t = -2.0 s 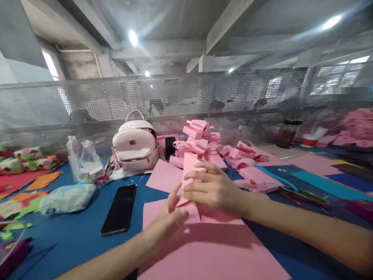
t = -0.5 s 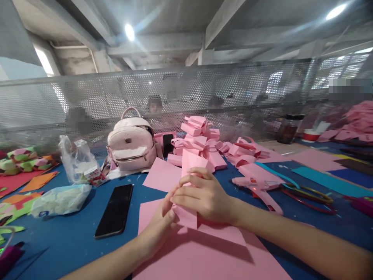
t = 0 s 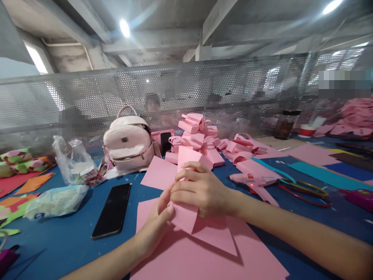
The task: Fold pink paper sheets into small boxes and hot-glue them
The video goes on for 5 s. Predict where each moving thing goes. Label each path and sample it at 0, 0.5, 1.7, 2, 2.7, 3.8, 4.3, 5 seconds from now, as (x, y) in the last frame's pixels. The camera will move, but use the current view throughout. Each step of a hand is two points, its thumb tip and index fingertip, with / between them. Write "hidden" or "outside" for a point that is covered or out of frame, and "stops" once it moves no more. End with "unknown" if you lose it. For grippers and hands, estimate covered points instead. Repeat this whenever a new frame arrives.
partly folded pink paper box: (192, 196) (189, 191) (186, 183) (186, 184) (189, 190) (186, 190) stops
left hand: (173, 204)/(179, 183) (170, 201)/(173, 181) (170, 197)/(168, 178) (178, 203)/(177, 184) (172, 209)/(176, 194) (172, 198)/(178, 198) (173, 198)/(174, 187) (172, 198)/(174, 187)
right hand: (180, 194)/(171, 199) (180, 191)/(169, 200) (179, 184)/(175, 193) (173, 193)/(176, 197) (179, 192)/(181, 194) (176, 187)/(178, 190) (175, 194)/(181, 198) (174, 192)/(175, 195)

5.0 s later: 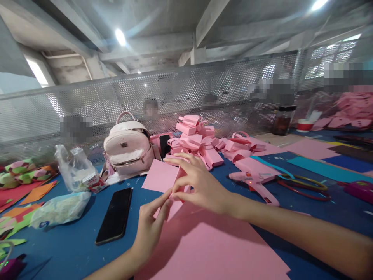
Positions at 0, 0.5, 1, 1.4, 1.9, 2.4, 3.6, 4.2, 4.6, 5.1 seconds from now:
partly folded pink paper box: (184, 189) (183, 191) (183, 191) (184, 192) (183, 191) (181, 193) (180, 184) (170, 200) (171, 204) (171, 191)
left hand: (171, 199)/(173, 188) (172, 200)/(175, 191) (172, 195)/(176, 200) (173, 196)/(175, 206) (173, 199)/(177, 199) (172, 220)/(175, 189) (165, 198)/(176, 185) (162, 218)/(180, 200) (163, 226)/(181, 207) (168, 237)/(180, 186)
right hand: (172, 193)/(173, 196) (173, 191)/(174, 194) (177, 188)/(177, 195) (178, 190)/(178, 196) (177, 190)/(173, 186) (178, 187)/(179, 190) (180, 168)/(185, 172) (178, 180)/(179, 181) (179, 181)/(180, 183) (182, 174)/(182, 178)

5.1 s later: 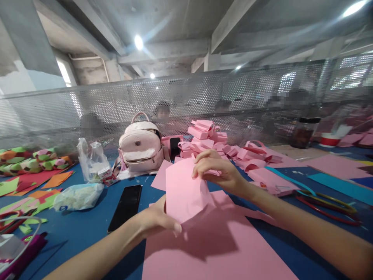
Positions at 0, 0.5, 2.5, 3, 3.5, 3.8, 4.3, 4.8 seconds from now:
partly folded pink paper box: (187, 192) (184, 192) (183, 211) (181, 205) (183, 181) stops
left hand: (184, 235)/(193, 189) (178, 228)/(191, 182) (170, 231)/(191, 206) (162, 208)/(184, 188) (186, 209)/(170, 164) (184, 202)/(177, 172) (186, 204)/(183, 198) (184, 204)/(180, 180)
right hand: (200, 176)/(198, 180) (202, 177)/(199, 181) (198, 188)/(197, 193) (200, 183)/(198, 189) (200, 172)/(198, 176) (200, 174)/(197, 178) stops

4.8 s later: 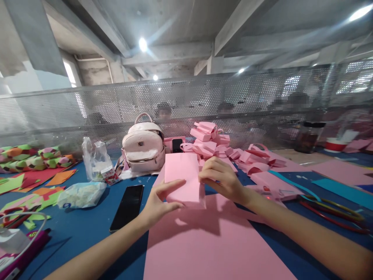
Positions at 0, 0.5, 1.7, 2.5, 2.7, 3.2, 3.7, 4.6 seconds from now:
partly folded pink paper box: (184, 181) (190, 184) (196, 201) (195, 201) (196, 192) stops
left hand: (187, 205)/(183, 181) (183, 194)/(185, 187) (186, 200)/(188, 206) (185, 199)/(186, 204) (184, 199)/(183, 200) (183, 199)/(184, 202) (184, 199)/(183, 198) (189, 210)/(185, 204)
right hand: (201, 177)/(199, 180) (193, 181)/(194, 185) (188, 194)/(189, 198) (186, 197)/(189, 197) (188, 192)/(191, 194) (191, 190)/(193, 192) (192, 187)/(195, 189) (194, 189)/(196, 191)

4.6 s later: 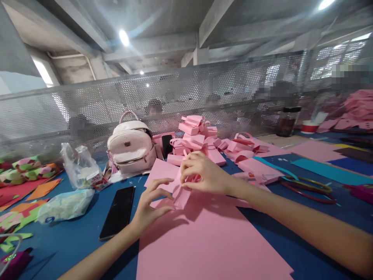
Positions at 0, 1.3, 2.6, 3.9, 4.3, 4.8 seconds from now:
partly folded pink paper box: (186, 186) (185, 187) (182, 199) (197, 206) (195, 202) (196, 211)
left hand: (177, 206)/(173, 201) (173, 198)/(174, 203) (171, 193)/(170, 196) (177, 202)/(179, 201) (178, 198)/(174, 221) (184, 205)/(185, 224)
right hand: (181, 184)/(184, 186) (179, 192)/(180, 193) (208, 177)/(196, 184) (198, 193)/(200, 198) (198, 195)/(203, 202) (197, 197)/(207, 206)

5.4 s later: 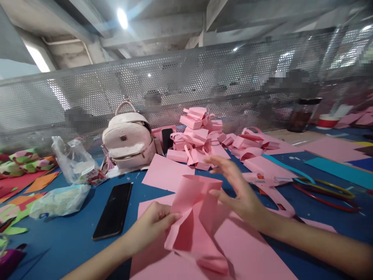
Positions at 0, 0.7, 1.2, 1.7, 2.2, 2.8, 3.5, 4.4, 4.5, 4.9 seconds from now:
partly folded pink paper box: (194, 222) (196, 215) (198, 205) (207, 215) (207, 217) (210, 220) (211, 221) (222, 231) (223, 232) (226, 238)
left hand: (183, 212)/(170, 233) (176, 196)/(167, 220) (180, 194)/(172, 223) (184, 214)/(184, 193) (183, 222)/(183, 198) (182, 225)/(182, 201) (183, 218)/(189, 198) (190, 215)/(201, 221) (190, 215)/(198, 230) (187, 212)/(181, 242)
right hand: (210, 189)/(208, 160) (188, 170)/(192, 182) (187, 201)/(178, 199) (195, 195)/(190, 206) (191, 200)/(192, 206) (190, 201)/(194, 207) (187, 206)/(190, 210) (186, 209)/(182, 204) (184, 209)/(182, 208) (184, 207)/(184, 209)

